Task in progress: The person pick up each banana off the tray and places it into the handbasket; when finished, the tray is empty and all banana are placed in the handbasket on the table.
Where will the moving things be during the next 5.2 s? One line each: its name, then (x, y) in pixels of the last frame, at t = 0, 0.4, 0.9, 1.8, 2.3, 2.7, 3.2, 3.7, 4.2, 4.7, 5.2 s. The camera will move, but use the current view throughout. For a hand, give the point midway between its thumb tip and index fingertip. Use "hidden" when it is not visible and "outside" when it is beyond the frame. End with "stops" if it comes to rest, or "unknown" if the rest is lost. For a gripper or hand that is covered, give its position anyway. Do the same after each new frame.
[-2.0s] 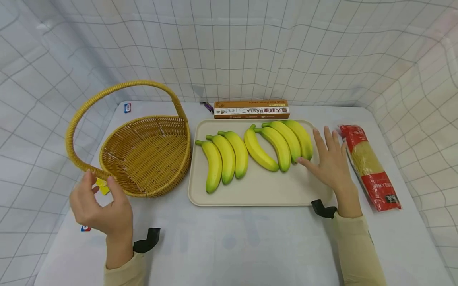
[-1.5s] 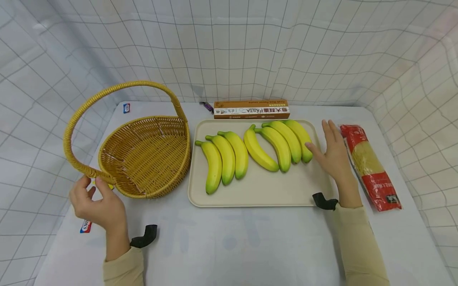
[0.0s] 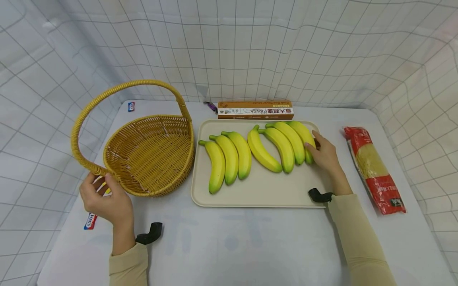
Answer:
yellow-green banana: (306, 137) (306, 137) (309, 135) (240, 127) (173, 125) (159, 125) (154, 126) (156, 133) (157, 133) (157, 137) (160, 137)
right hand: (303, 136) (302, 137) (307, 135) (239, 129) (177, 127) (160, 127) (155, 126) (156, 130) (156, 131) (156, 132) (159, 133)

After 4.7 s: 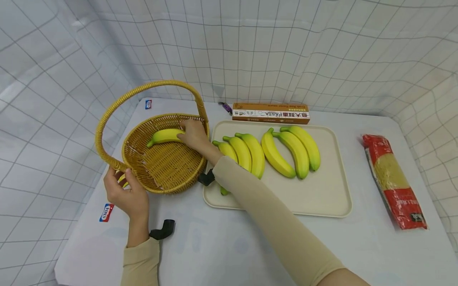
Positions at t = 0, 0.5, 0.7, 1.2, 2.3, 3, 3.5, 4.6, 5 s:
yellow-green banana: (308, 143) (308, 143) (308, 143) (308, 143) (308, 143) (310, 143) (312, 143) (252, 129) (196, 130)
right hand: (171, 130) (175, 132) (191, 136) (275, 133) (307, 139) (305, 142) (307, 142) (249, 131) (197, 133)

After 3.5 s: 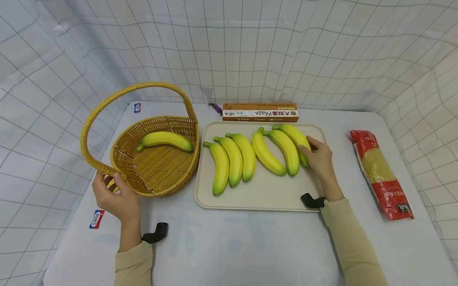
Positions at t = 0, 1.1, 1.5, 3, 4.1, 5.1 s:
yellow-green banana: (299, 140) (238, 128) (183, 132) (162, 146) (163, 149) (165, 150)
right hand: (297, 140) (238, 131) (186, 134) (161, 145) (164, 139) (284, 133)

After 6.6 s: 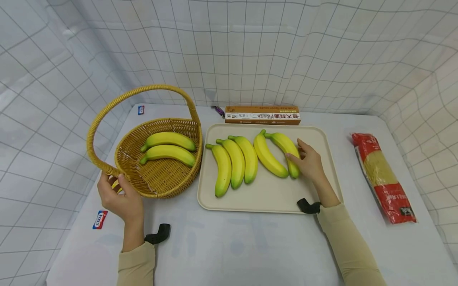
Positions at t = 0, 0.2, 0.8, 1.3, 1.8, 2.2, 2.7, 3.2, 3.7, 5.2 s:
yellow-green banana: (288, 149) (289, 149) (292, 147) (288, 143) (237, 134) (185, 134) (156, 144) (159, 153) (159, 159) (161, 162)
right hand: (285, 146) (284, 147) (287, 147) (283, 142) (234, 135) (185, 136) (154, 144) (156, 153) (156, 158) (221, 142)

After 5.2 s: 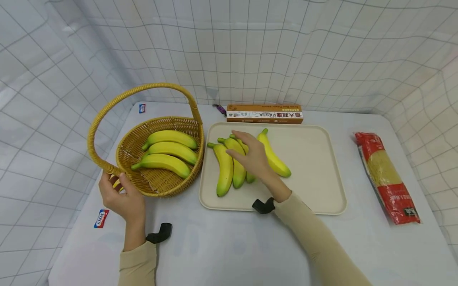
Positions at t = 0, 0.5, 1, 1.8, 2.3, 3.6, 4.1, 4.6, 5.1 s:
yellow banana: (272, 158) (272, 158) (272, 158) (267, 156) (268, 154) (165, 152) (146, 167) (147, 170) (148, 173)
right hand: (223, 141) (272, 140) (269, 144) (263, 154) (264, 153) (167, 156) (144, 168) (145, 171) (145, 174)

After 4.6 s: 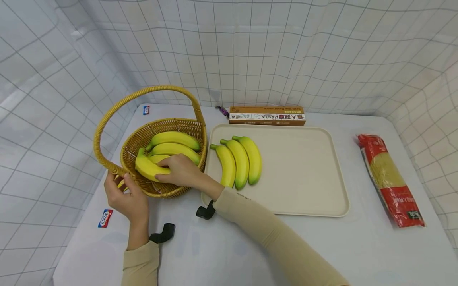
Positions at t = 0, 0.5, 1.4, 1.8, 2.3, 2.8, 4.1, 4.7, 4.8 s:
yellow-green banana: (254, 156) (254, 156) (254, 156) (254, 156) (254, 156) (254, 156) (255, 155) (245, 145) (233, 144)
right hand: (149, 172) (149, 175) (165, 154) (214, 142) (251, 135) (248, 141) (248, 148) (237, 140) (225, 138)

